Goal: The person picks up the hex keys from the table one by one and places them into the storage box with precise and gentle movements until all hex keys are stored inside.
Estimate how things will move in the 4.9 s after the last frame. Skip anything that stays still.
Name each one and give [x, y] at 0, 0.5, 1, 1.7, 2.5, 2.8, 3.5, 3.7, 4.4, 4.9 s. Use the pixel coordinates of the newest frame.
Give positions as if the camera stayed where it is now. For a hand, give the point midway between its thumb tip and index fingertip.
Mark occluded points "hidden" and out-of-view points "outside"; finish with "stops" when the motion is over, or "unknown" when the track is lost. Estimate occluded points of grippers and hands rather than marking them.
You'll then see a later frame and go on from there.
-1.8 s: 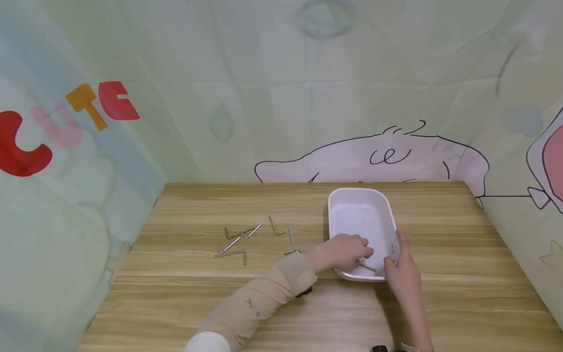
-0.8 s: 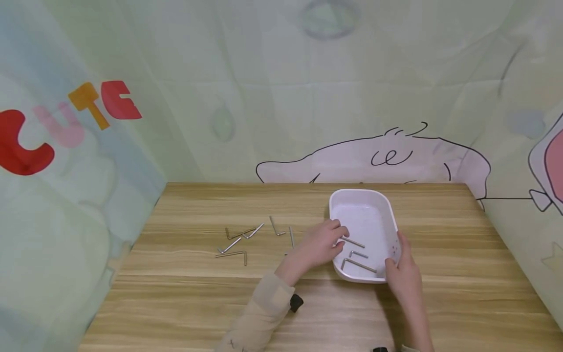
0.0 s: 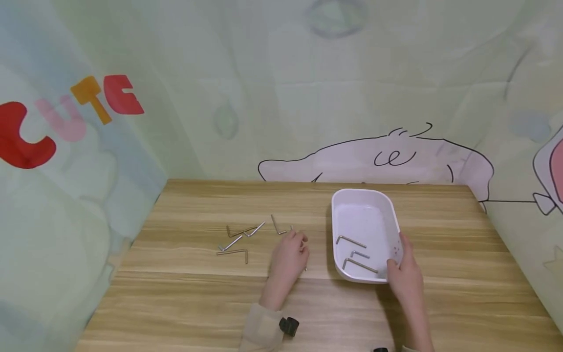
short silver hex key: [305, 268] [305, 268] [305, 268] [307, 264] [308, 263] [309, 261] [326, 246] [337, 243] [366, 239] [378, 231]
left hand: [296, 244] [294, 250] [294, 250] [298, 249] [300, 249] [300, 248] [318, 234] [328, 232] [355, 229] [360, 219]

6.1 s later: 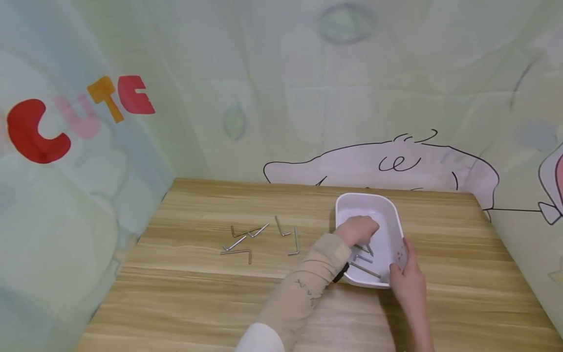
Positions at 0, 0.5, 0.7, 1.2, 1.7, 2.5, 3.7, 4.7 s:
left hand: [357, 237] [358, 232] [360, 229] [355, 230] [341, 233] [309, 238] [289, 250] [290, 248]

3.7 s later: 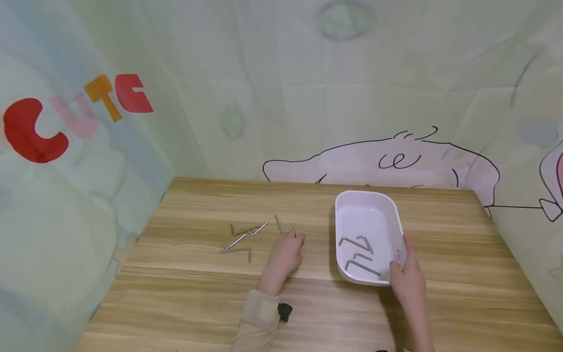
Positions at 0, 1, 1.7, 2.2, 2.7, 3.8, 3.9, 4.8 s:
long silver hex key: [295, 233] [292, 229] [294, 229] hidden hidden hidden hidden [356, 239]
left hand: [289, 248] [290, 246] [290, 245] [292, 245] [292, 242] [306, 230] [308, 228] [346, 227]

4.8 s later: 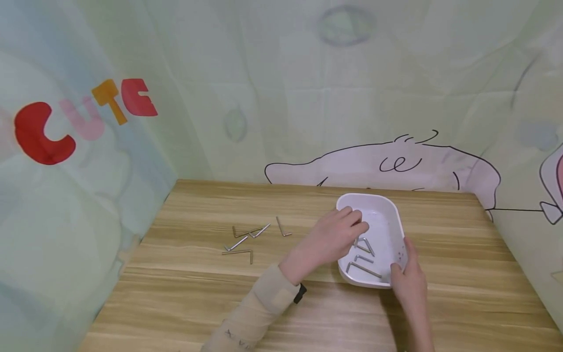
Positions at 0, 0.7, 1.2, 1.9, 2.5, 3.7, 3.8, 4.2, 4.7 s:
long silver hex key: [357, 241] [376, 238] [373, 234] [365, 239] stops
left hand: [347, 229] [367, 224] [363, 221] [349, 225] [350, 223] [352, 221] [351, 221] [345, 218] [337, 219]

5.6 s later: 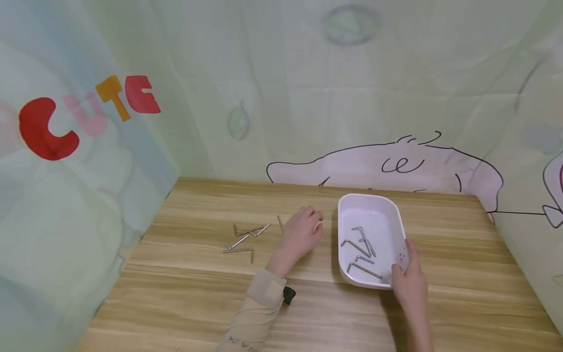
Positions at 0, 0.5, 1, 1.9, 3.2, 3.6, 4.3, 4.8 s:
medium silver hex key: [281, 225] [281, 225] hidden hidden [290, 232] [292, 232] [291, 233] hidden
left hand: [310, 221] [298, 228] [287, 229] [283, 230] [281, 229] stops

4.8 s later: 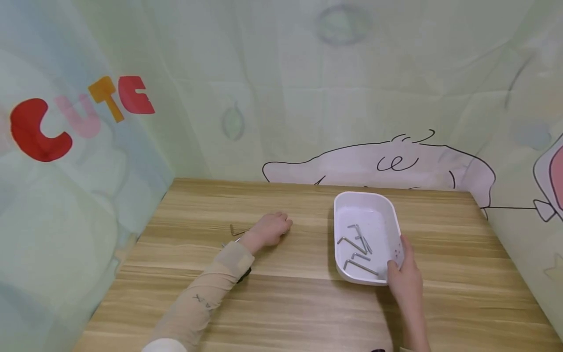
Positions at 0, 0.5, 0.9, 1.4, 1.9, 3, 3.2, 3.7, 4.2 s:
left hand: [273, 229] [284, 225] [302, 224] [330, 231] [340, 237] [346, 249] stops

